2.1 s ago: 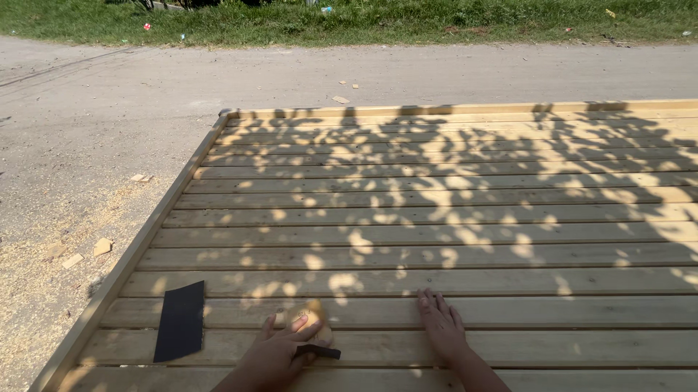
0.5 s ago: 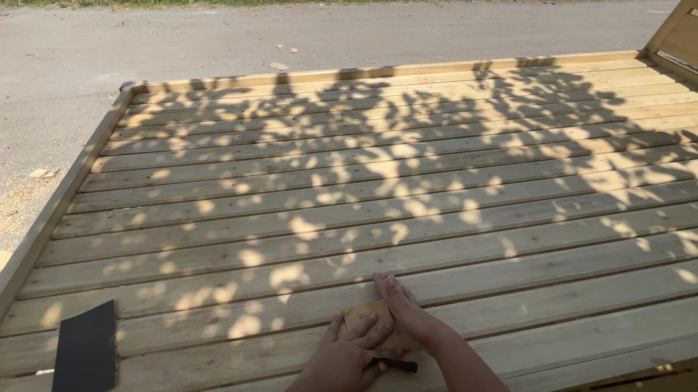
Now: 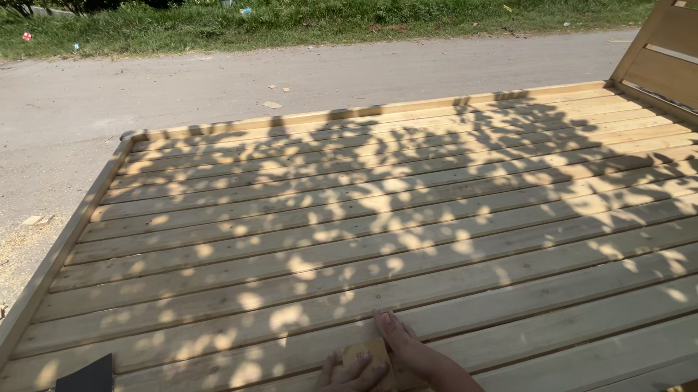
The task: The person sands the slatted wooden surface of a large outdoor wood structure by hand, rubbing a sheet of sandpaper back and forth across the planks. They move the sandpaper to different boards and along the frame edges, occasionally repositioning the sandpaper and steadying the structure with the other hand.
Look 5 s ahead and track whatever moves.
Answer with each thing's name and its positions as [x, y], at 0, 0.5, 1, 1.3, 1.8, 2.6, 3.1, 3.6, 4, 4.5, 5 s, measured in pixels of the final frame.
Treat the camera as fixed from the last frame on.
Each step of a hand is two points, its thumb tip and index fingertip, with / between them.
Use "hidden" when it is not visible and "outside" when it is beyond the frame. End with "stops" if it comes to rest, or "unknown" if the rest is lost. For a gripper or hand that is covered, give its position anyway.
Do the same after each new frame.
folded tan-backed sandpaper sheet: [369, 366] [280, 378] [253, 385] [373, 359] [311, 374] [354, 370] outside outside outside outside [388, 380]
left hand: outside/[390, 373] [330, 391]/[341, 371] outside/[285, 391] outside/[397, 374] outside/[339, 387] outside/[380, 390] outside outside outside outside outside/[409, 391]
right hand: [381, 325]/[376, 314] [379, 322]/[373, 314] [380, 319]/[374, 308] [390, 315]/[382, 310] [391, 317]/[382, 313] [415, 306]/[391, 306] [423, 324]/[404, 318] [437, 326]/[415, 321] [410, 343]/[401, 329] [408, 338]/[399, 319] [416, 327]/[397, 318]

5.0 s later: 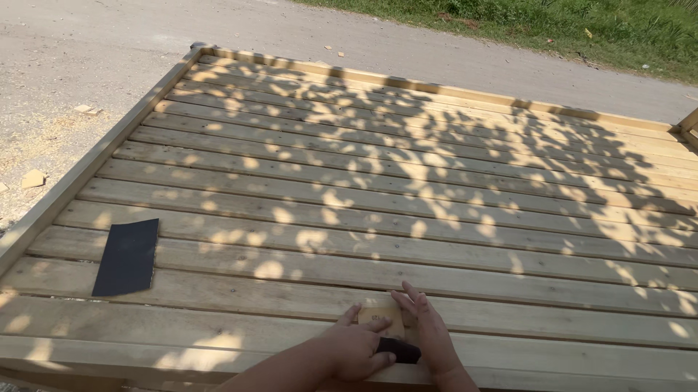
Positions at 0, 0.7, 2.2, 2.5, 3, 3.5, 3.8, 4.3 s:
folded tan-backed sandpaper sheet: [384, 331] [376, 330] [376, 330] [204, 315] [312, 316] [348, 324] [235, 304] [372, 307]
left hand: [390, 360]/[400, 347] [381, 357]/[384, 348] [381, 357]/[368, 348] [208, 329]/[166, 370] [316, 340]/[325, 316] [359, 349]/[367, 325] [250, 318]/[256, 301] [400, 352]/[410, 339]
right hand: [423, 294]/[404, 285] [403, 296]/[387, 287] [415, 287]/[392, 284] [414, 287]/[389, 283] [414, 289]/[394, 282] [416, 291]/[393, 284] [415, 295]/[392, 287] [411, 280]/[397, 272]

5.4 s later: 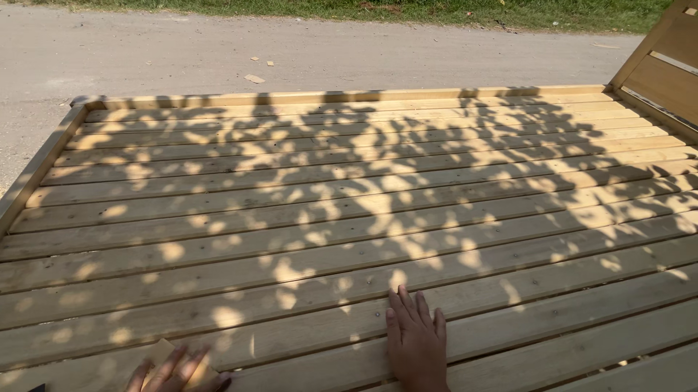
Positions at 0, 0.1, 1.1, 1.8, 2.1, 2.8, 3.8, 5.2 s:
folded tan-backed sandpaper sheet: [180, 368] [218, 359] [324, 261] [299, 260] [300, 305] [312, 302] [305, 333] outside
left hand: [225, 381]/[235, 353] [262, 390]/[270, 359] [356, 269]/[360, 250] [329, 271]/[332, 252] [336, 318]/[339, 293] [345, 321]/[351, 293] [340, 351]/[351, 325] outside/[374, 386]
right hand: [391, 313]/[394, 290] [397, 313]/[398, 293] [390, 307]/[394, 276] [371, 312]/[382, 277] [368, 309]/[379, 273] [369, 304]/[376, 272] [374, 305]/[377, 272] [388, 308]/[389, 278]

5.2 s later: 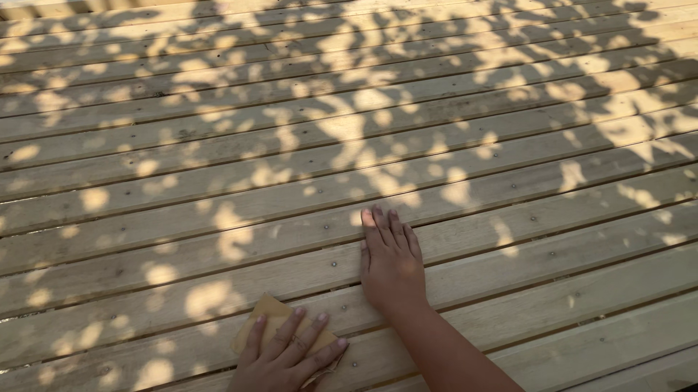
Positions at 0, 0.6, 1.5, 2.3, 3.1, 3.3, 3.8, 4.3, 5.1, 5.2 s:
folded tan-backed sandpaper sheet: [284, 338] [291, 320] [198, 384] [247, 348] [121, 324] [127, 268] [148, 269] [155, 276] [123, 233] [197, 218]
left hand: [328, 356]/[346, 323] [335, 347]/[352, 310] outside/[271, 384] [283, 386]/[310, 352] [162, 312]/[172, 279] [167, 250]/[166, 220] [191, 271]/[197, 244] [205, 296]/[208, 264] [175, 227]/[168, 196] [246, 221]/[244, 193]
right hand: [367, 242]/[369, 210] [369, 244]/[367, 211] [370, 239]/[366, 213] [363, 235]/[361, 209] [307, 236]/[317, 197] [311, 235]/[321, 198] [306, 244]/[317, 202] [298, 244]/[315, 205] [299, 244]/[329, 205] [308, 241]/[333, 205]

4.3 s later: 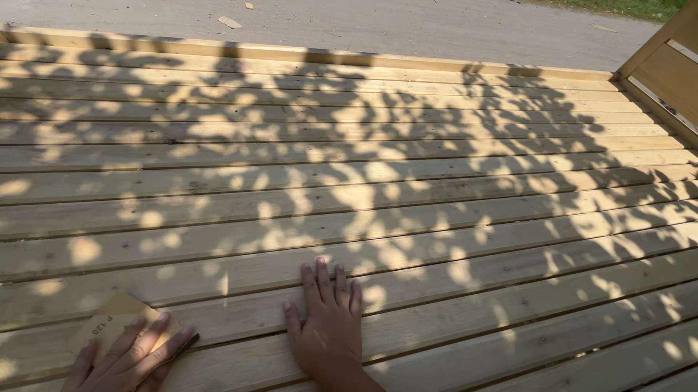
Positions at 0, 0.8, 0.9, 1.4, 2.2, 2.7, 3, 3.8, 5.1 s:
folded tan-backed sandpaper sheet: [129, 335] [96, 281] [185, 271] [45, 304] [211, 248] [33, 283] [304, 225] [265, 202] [263, 272]
left hand: [180, 360]/[192, 325] [155, 277]/[152, 242] [237, 278]/[238, 247] [104, 270]/[93, 258] [254, 239]/[245, 217] [102, 257]/[95, 240] [330, 247]/[332, 226] [292, 215]/[294, 201] [233, 231]/[248, 228]
right hand: [290, 306]/[310, 265] [290, 306]/[323, 267] [299, 303]/[328, 267] [306, 300]/[329, 263] [311, 303]/[334, 267] [306, 303]/[331, 266] [310, 303]/[333, 268] [305, 308]/[333, 273] [293, 276]/[277, 267]

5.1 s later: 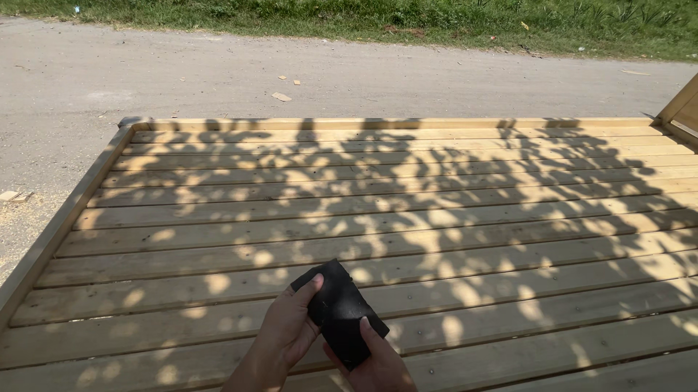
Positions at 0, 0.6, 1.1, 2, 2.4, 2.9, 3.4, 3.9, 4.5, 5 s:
folded tan-backed sandpaper sheet: [339, 313] [381, 254] [415, 238] [263, 251] [299, 277] [284, 291] [277, 263] [269, 236] [269, 238] [253, 251]
left hand: [315, 275]/[326, 272] [269, 303]/[254, 279] [268, 302]/[251, 280] [249, 301]/[235, 287] [237, 311]/[230, 284] [240, 311]/[228, 282] [240, 309]/[229, 283] [239, 309]/[228, 283] [237, 309]/[226, 283] [232, 310]/[222, 283]
right hand: [366, 317]/[348, 309] [365, 272]/[368, 254] [398, 252]/[398, 238] [250, 282]/[246, 261] [294, 313]/[284, 288] [275, 332]/[266, 299] [265, 296]/[260, 272] [252, 262]/[252, 241] [253, 263]/[251, 242] [235, 286]/[235, 259]

